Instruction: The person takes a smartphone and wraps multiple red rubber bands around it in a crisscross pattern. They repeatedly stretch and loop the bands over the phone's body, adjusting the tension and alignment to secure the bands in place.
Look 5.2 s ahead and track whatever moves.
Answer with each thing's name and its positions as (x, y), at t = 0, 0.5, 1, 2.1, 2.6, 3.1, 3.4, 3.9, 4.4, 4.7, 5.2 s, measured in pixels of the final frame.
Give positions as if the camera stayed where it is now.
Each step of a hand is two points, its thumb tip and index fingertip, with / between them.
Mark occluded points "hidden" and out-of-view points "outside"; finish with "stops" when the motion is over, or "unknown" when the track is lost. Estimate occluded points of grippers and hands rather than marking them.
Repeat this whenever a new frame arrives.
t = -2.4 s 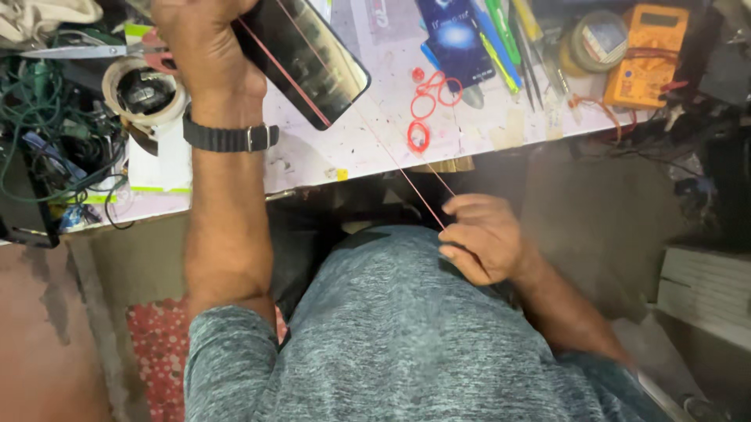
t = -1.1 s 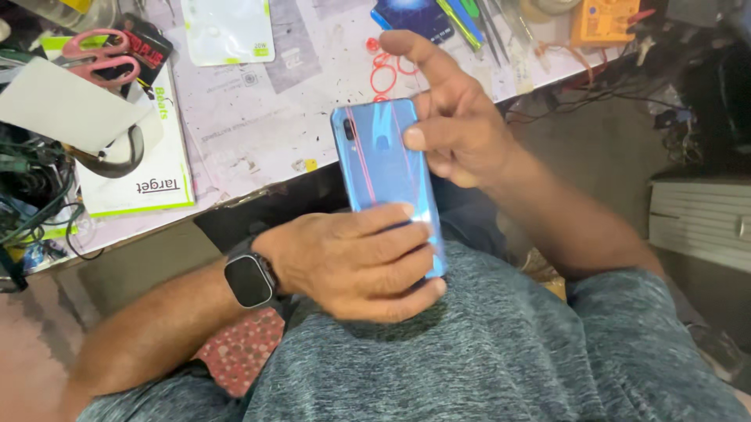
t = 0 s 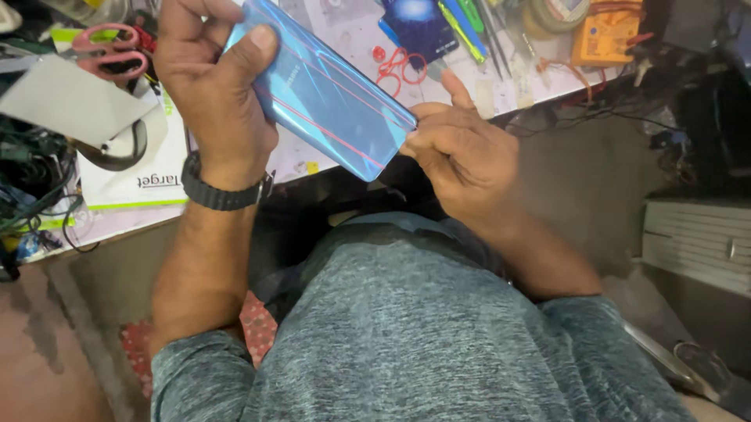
blue smartphone: (325, 91) (333, 86) (352, 109) (299, 95) (295, 88) (294, 96) (352, 130) (339, 124) (374, 132) (372, 120) (356, 151)
red rubber band: (352, 89) (365, 86) (370, 104) (310, 83) (304, 70) (307, 84) (378, 136) (385, 126) (393, 115) (393, 101) (376, 167)
red rubber band: (412, 68) (412, 68) (412, 68) hidden (420, 77) (417, 77) (367, 98) (356, 118) (389, 127) (405, 131) (384, 110)
left hand: (271, 37)/(229, 19) (288, 41)/(251, 25) (324, 56)/(299, 45) (253, 77)/(238, 58) (240, 70)/(234, 61) (262, 69)/(241, 44) (344, 93)/(336, 82) (348, 98)/(338, 95) (391, 190)/(417, 179) (358, 143)/(306, 69) (354, 142)/(335, 98)
right hand: (409, 141)/(416, 137) (424, 127)/(440, 114) (413, 137)/(415, 105) (411, 53)/(420, 49) (429, 60)/(428, 52) (423, 66)/(433, 62) (385, 82)/(403, 58) (369, 119)/(372, 129) (414, 110)/(396, 120) (392, 135)/(391, 138) (376, 130)/(381, 80)

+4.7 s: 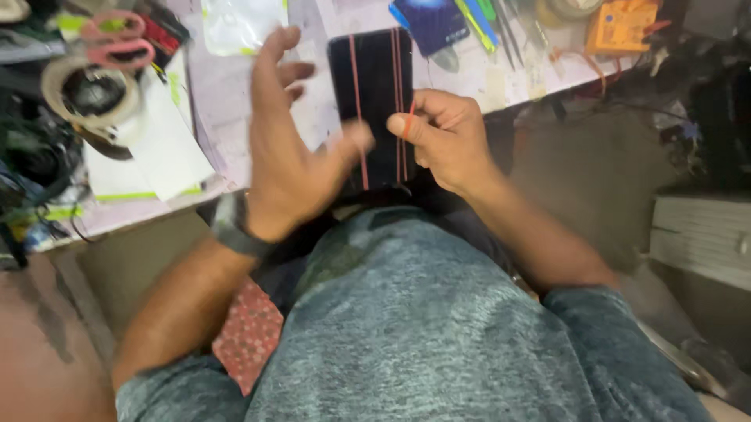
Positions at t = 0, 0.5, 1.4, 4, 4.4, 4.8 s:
blue smartphone: (375, 108) (360, 139) (314, 82) hidden (314, 18) (424, 191)
red rubber band: (398, 88) (380, 156) (339, 73) hidden (357, 23) (451, 193)
red rubber band: (410, 120) (388, 98) (401, 114) (376, 142) (400, 134) (420, 156)
left hand: (363, 131)/(309, 51) (359, 130)/(339, 83) (278, 43)/(237, 20) unknown
right hand: (396, 123)/(395, 127) (380, 118)/(387, 65) (396, 120)/(395, 93) (427, 224)/(430, 220) (543, 174)/(454, 122) (457, 156)/(408, 91)

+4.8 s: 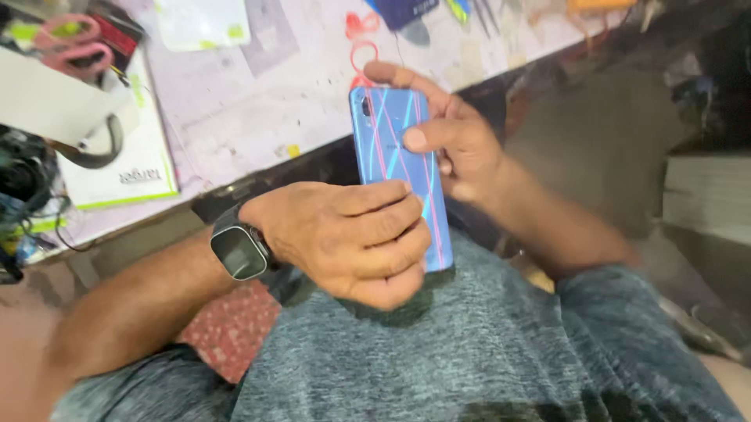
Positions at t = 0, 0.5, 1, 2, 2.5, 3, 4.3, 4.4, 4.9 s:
blue smartphone: (399, 176) (372, 198) (303, 118) (280, 41) (290, 29) (352, 58) (380, 120) (378, 119) (338, 140)
red rubber band: (427, 176) (396, 208) (328, 108) (306, 24) (315, 5) (367, 33) (386, 96) (386, 96) (343, 118)
red rubber band: (390, 141) (369, 199) (311, 127) (315, 68) (325, 58) (357, 58) (377, 123) (375, 119) (339, 142)
left hand: (403, 258)/(408, 249) (375, 157)/(368, 116) (266, 67)/(253, 54) outside outside (298, 43)/outside (314, 105)/(301, 97) (313, 103)/(298, 97) (309, 149)/(306, 79)
right hand: (431, 137)/(377, 74) (383, 186)/(361, 121) (381, 186)/(351, 150) (377, 118)/(390, 99) (384, 109)/(402, 109) (417, 86)/(418, 44) (421, 137)/(428, 105) (423, 137)/(429, 106) (369, 135)/(369, 104)

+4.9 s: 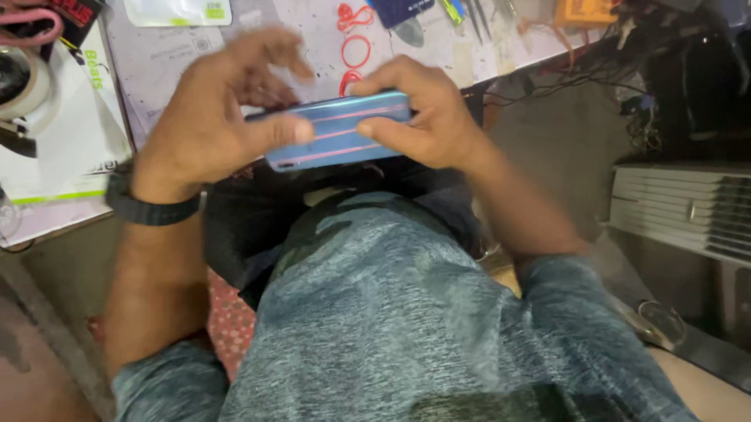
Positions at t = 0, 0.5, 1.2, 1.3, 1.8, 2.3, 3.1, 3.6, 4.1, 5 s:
blue smartphone: (334, 131) (203, 104) (278, 86) (289, 83) (296, 78) (301, 87) (334, 116) (343, 141) (349, 151) (212, 89)
red rubber band: (340, 108) (170, 93) (255, 78) (264, 77) hidden hidden hidden hidden hidden hidden
red rubber band: (334, 134) (200, 101) (279, 92) (287, 93) (299, 91) (305, 100) (337, 111) hidden hidden (214, 82)
red rubber band: (359, 18) (359, 18) (365, 30) (365, 33) (360, 37) (322, 49) (384, 82) (385, 120) (370, 138) (343, 100)
left hand: (305, 141)/(302, 64) (203, 134)/(241, 88) (268, 71)/(263, 19) (278, 75)/(249, 5) (314, 72)/(297, 51) (316, 62)/(307, 60) (333, 131)/(309, 57) (323, 166)/(312, 154) (331, 167)/(323, 155) (202, 108)/(192, 56)
right hand: (366, 128)/(366, 95) (391, 8)/outside (375, 13)/(380, 10) (373, 13)/(380, 8) (377, 17)/outside (351, 36)/outside (365, 86)/(361, 72) (364, 154)/(363, 88) (368, 159)/(359, 122) (597, 177)/(520, 137)

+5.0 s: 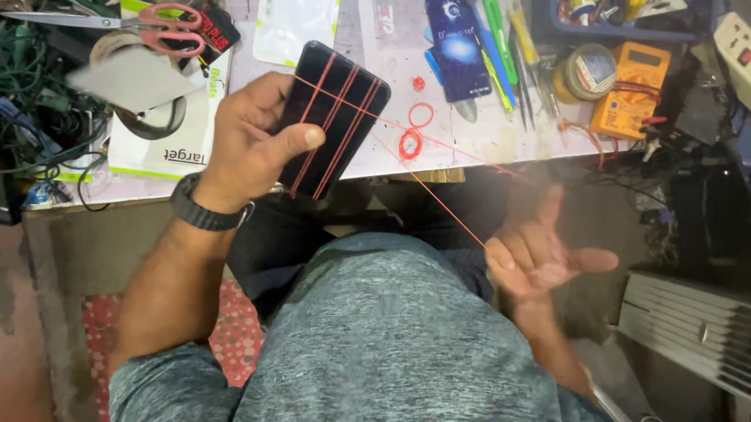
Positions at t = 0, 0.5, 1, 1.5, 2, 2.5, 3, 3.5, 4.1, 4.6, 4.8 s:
blue smartphone: (329, 120) (394, 195) (388, 231) (346, 147) (397, 204) (371, 223) (349, 151) (344, 153) (373, 181) (393, 180) (405, 196)
red rubber band: (332, 115) (416, 196) (384, 166) (349, 134) (348, 142) (347, 149) (347, 156) (339, 160) (372, 188) (396, 180) (408, 196)
red rubber band: (411, 152) (433, 181) (421, 217) (399, 168) (425, 195) (402, 222) (378, 148) (358, 129) (394, 161) (410, 155) (412, 162)
left hand: (319, 131)/(321, 94) (402, 208)/(409, 191) (401, 232)/(421, 194) (342, 143)/(331, 99) (420, 242)/(421, 194) (382, 221)/(403, 191) (350, 143)/(347, 109) (345, 139)/(341, 109) (383, 171)/(386, 148) (386, 151)/(401, 141) (384, 163)/(397, 126)
right hand: (619, 260)/(556, 212) (458, 201)/(436, 145) (430, 248)/(409, 182) (534, 259)/(511, 240) (435, 211)/(426, 157) (424, 245)/(399, 210) (431, 209)/(440, 205) (442, 201)/(462, 173) (417, 180)/(425, 147) (421, 174)/(427, 133) (433, 175)/(432, 135)

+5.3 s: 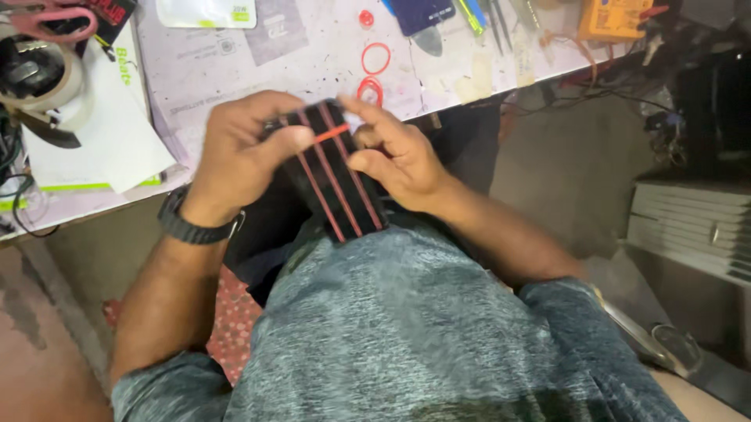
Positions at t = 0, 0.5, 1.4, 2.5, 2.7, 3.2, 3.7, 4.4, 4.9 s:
blue smartphone: (332, 171) (287, 97) (315, 93) (342, 140) (339, 144) (289, 63) (196, 3) (388, 188) (374, 246)
red rubber band: (330, 173) (297, 100) hidden hidden hidden (302, 59) (217, 13) (408, 184) (386, 247)
red rubber band: (331, 134) (230, 92) (282, 77) hidden hidden (256, 136) (176, 77) (272, 205) (324, 274)
red rubber band: (375, 59) (366, 47) (338, 151) (352, 134) (342, 131) (318, 106) (315, 119) (367, 157) (352, 243)
left hand: (304, 132)/(306, 118) (225, 108)/(188, 53) (309, 113)/(296, 101) (322, 167)/(326, 136) (333, 168)/(332, 129) (278, 95)/(248, 30) (192, 31)/outside (365, 213)/(380, 209) (365, 248)/(367, 213)
right hand: (359, 150)/(355, 99) (383, 31)/(390, 27) (358, 139)/(349, 143) (361, 165)/(331, 71) (362, 178)/(331, 98) (384, 210)/(396, 188) (402, 247)/(413, 220) (464, 164)/(364, 102) (424, 235)/(351, 174)

